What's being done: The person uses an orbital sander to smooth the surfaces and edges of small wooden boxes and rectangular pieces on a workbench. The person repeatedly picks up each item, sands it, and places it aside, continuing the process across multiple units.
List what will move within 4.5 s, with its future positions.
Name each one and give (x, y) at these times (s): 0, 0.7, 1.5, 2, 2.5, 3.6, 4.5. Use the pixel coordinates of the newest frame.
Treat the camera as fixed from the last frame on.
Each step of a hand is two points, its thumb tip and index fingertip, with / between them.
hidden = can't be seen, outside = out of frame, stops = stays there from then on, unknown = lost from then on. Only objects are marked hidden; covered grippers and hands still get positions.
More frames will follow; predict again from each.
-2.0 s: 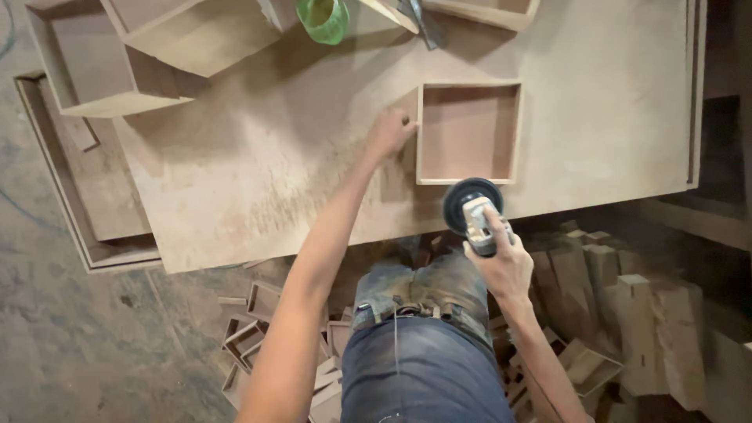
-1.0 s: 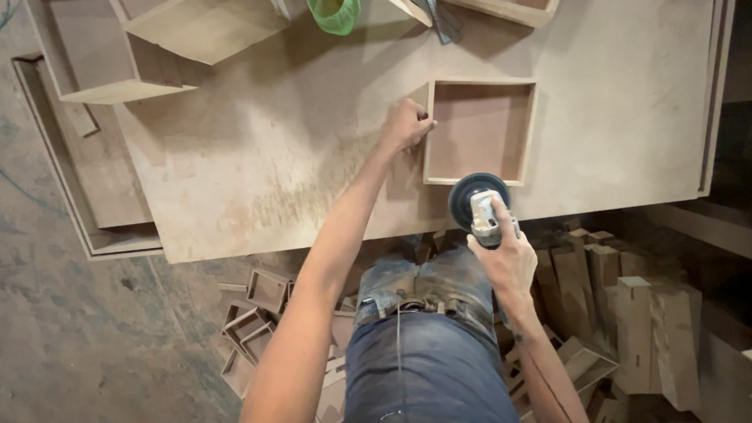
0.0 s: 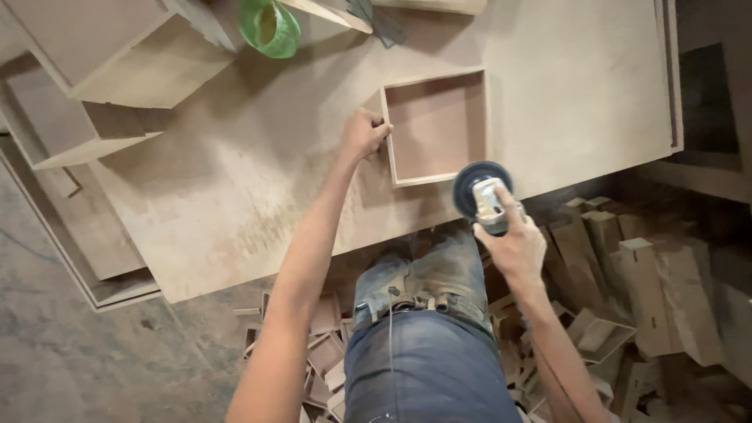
handheld sander with dark round disc: (489, 203) (472, 205) (531, 201) (427, 214) (497, 145) (590, 227) (567, 255)
shallow square wooden box: (436, 128) (438, 125) (408, 142) (406, 123) (401, 122) (370, 144) outside
left hand: (388, 126)/(384, 136) (396, 123)/(383, 115) (370, 106)/(371, 96) (367, 86)/(369, 80) (366, 88)/(368, 81) (407, 157)/(406, 146) outside
right hand: (476, 228)/(498, 184) (462, 229)/(485, 186) (512, 221)/(547, 178) (440, 242)/(423, 206) (502, 181)/(500, 129) (563, 243)/(620, 224) (568, 248)/(606, 257)

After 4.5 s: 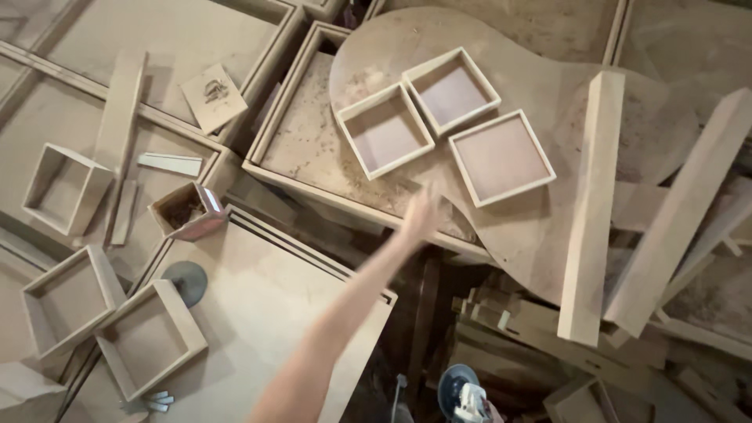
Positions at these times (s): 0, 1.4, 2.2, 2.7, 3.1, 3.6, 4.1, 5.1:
handheld sander with dark round disc: (468, 399) (399, 393) (328, 421) (336, 403) (323, 416) outside outside outside
shallow square wooden box: hidden outside outside (279, 396) (268, 409) (269, 406) (271, 395) (268, 408)
left hand: (438, 200)/(441, 189) outside outside outside outside outside outside outside
right hand: (460, 394)/(499, 371) (364, 394)/(376, 341) outside/(328, 389) outside/(342, 384) outside/(325, 399) outside outside outside

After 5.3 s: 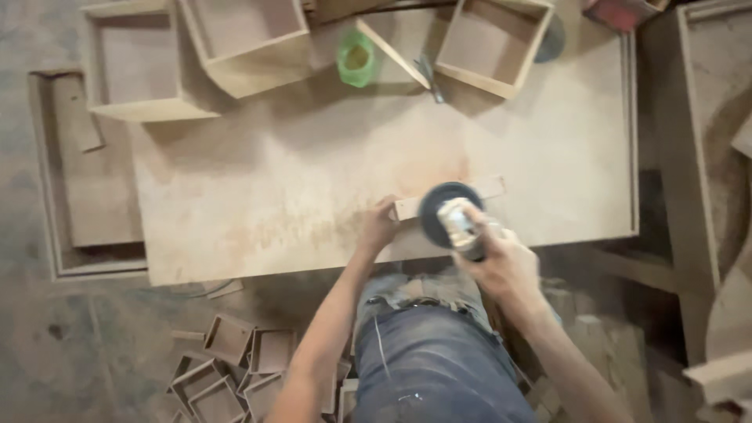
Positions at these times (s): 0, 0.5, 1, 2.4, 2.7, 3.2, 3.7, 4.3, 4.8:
handheld sander with dark round disc: (459, 223) (512, 216) (509, 214) (441, 231) (533, 217) (611, 296) (547, 254) (407, 227) (545, 224)
shallow square wooden box: (449, 201) (448, 205) (450, 203) (453, 201) (447, 204) (449, 218) (434, 210) (423, 206) (428, 208)
left hand: (406, 217)/(406, 203) (405, 215)/(408, 202) (402, 215)/(409, 201) (403, 215)/(407, 203) (402, 216)/(404, 204) (432, 228)/(428, 209) (405, 229)/(398, 193) (390, 215)/(390, 198) (393, 219)/(391, 198)
right hand: (458, 253)/(470, 201) (497, 244)/(524, 194) (494, 240)/(523, 190) (443, 260)/(447, 211) (522, 248)/(553, 202) (580, 299)/(642, 288) (521, 274)/(568, 233) (412, 258)/(409, 207) (523, 249)/(564, 205)

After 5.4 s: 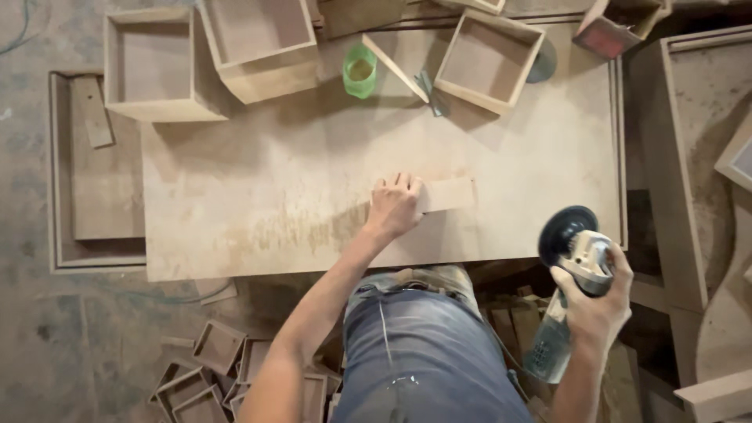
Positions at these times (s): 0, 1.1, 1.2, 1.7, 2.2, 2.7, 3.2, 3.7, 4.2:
handheld sander with dark round disc: (584, 260) (398, 217) (417, 213) (383, 215) (395, 202) (386, 230) (461, 206) (410, 214) (455, 220)
left hand: (422, 211)/(421, 183) (377, 213)/(373, 199) (378, 214)/(373, 198) (376, 210)/(375, 195) (380, 214)/(373, 194) (377, 210)/(379, 199) (383, 213)/(378, 198) (376, 206)/(377, 193) (384, 208)/(385, 193)
right hand: (554, 270)/(611, 245) (404, 248)/(398, 198) (420, 244)/(419, 193) (394, 244)/(382, 198) (401, 232)/(395, 180) (396, 260)/(381, 218) (453, 235)/(464, 184) (418, 243)/(414, 194) (452, 245)/(464, 200)

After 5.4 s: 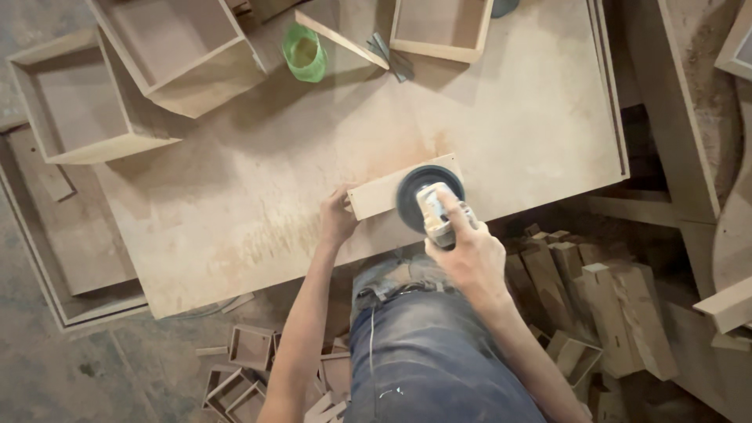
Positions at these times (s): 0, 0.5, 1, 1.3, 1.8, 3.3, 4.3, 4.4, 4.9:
handheld sander with dark round disc: (436, 209) (422, 210) (582, 259) (564, 263) (498, 232) (384, 151) (475, 192) (480, 214) (472, 194)
shallow square wooden box: (404, 188) (403, 187) (417, 189) (399, 193) (387, 193) (412, 178) (411, 178) (411, 179) (416, 191)
left hand: (369, 201)/(363, 185) (361, 200)/(359, 186) (374, 215)/(363, 198) (402, 208)/(389, 187) (346, 221)/(334, 196) (374, 210)/(372, 216) (374, 201)/(358, 199) (381, 184)/(363, 165) (375, 188)/(371, 186)
right hand: (428, 241)/(441, 189) (426, 240)/(429, 193) (549, 269)/(616, 241) (532, 274)/(595, 245) (478, 254)/(517, 206) (382, 175)/(382, 129) (460, 212)/(485, 174) (463, 229)/(492, 196) (456, 215)/(483, 180)

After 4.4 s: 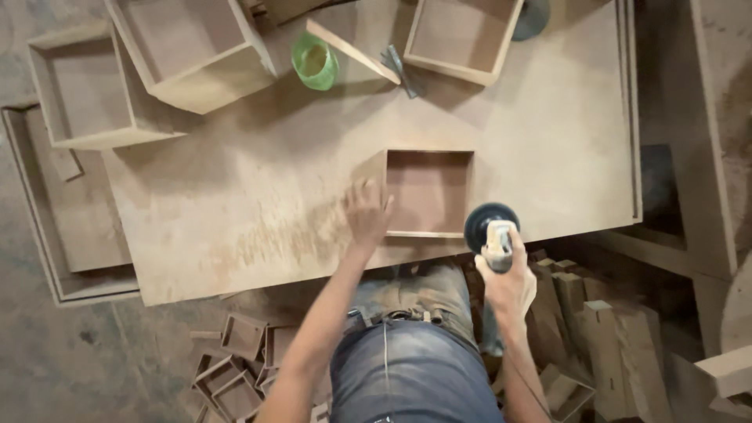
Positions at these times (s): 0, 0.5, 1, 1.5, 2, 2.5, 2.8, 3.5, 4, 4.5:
handheld sander with dark round disc: (497, 241) (490, 219) (443, 162) (474, 188) (508, 224) (492, 278) (494, 263) (438, 249) (508, 233) (470, 240)
shallow square wooden box: (428, 193) (433, 203) (444, 207) (440, 206) (437, 205) (437, 203) (436, 173) (435, 175) (429, 175) (408, 166)
left hand: (396, 196)/(378, 176) (390, 197)/(386, 195) (393, 207)/(392, 204) (390, 208)/(389, 210) (389, 207)/(386, 208) (388, 204)/(383, 203) (404, 197)/(388, 198) (402, 193)/(391, 191) (393, 192)/(383, 195) (382, 137)/(383, 131)
right hand: (477, 254)/(512, 223) (471, 239)/(503, 205) (432, 185)/(447, 139) (460, 209)/(484, 167) (488, 241)/(520, 209) (477, 296)/(504, 264) (474, 281)/(503, 250) (433, 274)/(441, 238) (495, 253)/(519, 215) (464, 263)/(479, 227)

